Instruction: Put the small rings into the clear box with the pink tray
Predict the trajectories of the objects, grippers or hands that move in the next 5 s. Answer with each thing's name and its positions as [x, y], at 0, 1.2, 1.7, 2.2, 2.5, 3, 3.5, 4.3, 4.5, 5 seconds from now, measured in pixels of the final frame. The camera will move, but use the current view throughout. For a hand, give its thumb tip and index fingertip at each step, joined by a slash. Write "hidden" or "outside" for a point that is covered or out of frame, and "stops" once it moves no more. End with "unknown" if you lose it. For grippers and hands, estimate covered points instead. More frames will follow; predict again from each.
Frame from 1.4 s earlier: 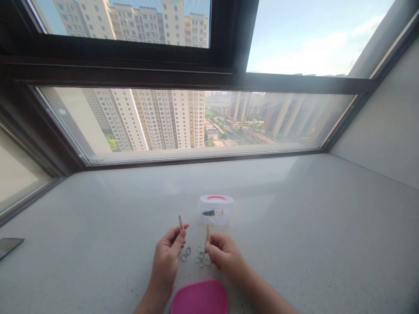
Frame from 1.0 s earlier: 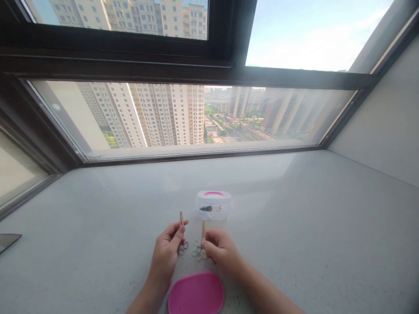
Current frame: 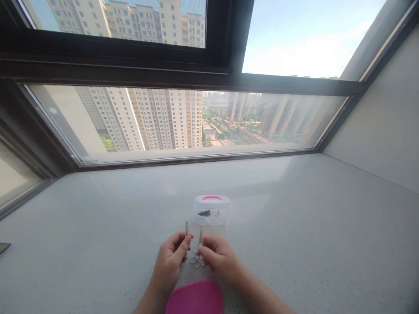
short wooden stick: [187, 231] [194, 236] stops
left hand: [192, 236]/[195, 240] [199, 244]/[202, 246] stops

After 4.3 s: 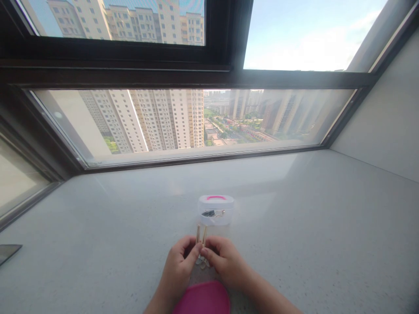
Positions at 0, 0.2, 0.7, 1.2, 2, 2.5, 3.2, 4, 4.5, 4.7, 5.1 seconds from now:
right hand: [200, 250]/[206, 260] [200, 250]/[206, 261] [201, 251]/[206, 261] [201, 251]/[201, 258] stops

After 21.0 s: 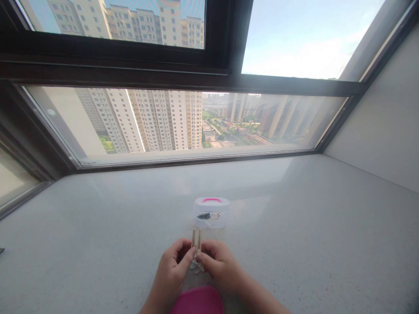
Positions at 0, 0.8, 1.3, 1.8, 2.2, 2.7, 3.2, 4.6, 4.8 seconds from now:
left hand: [197, 248]/[201, 248] [198, 248]/[201, 251] [198, 247]/[200, 252] [197, 248]/[200, 251] [198, 248]/[200, 250] [198, 249]/[201, 250] [197, 249]/[198, 257] [198, 249]/[200, 252] [198, 250]/[200, 252]

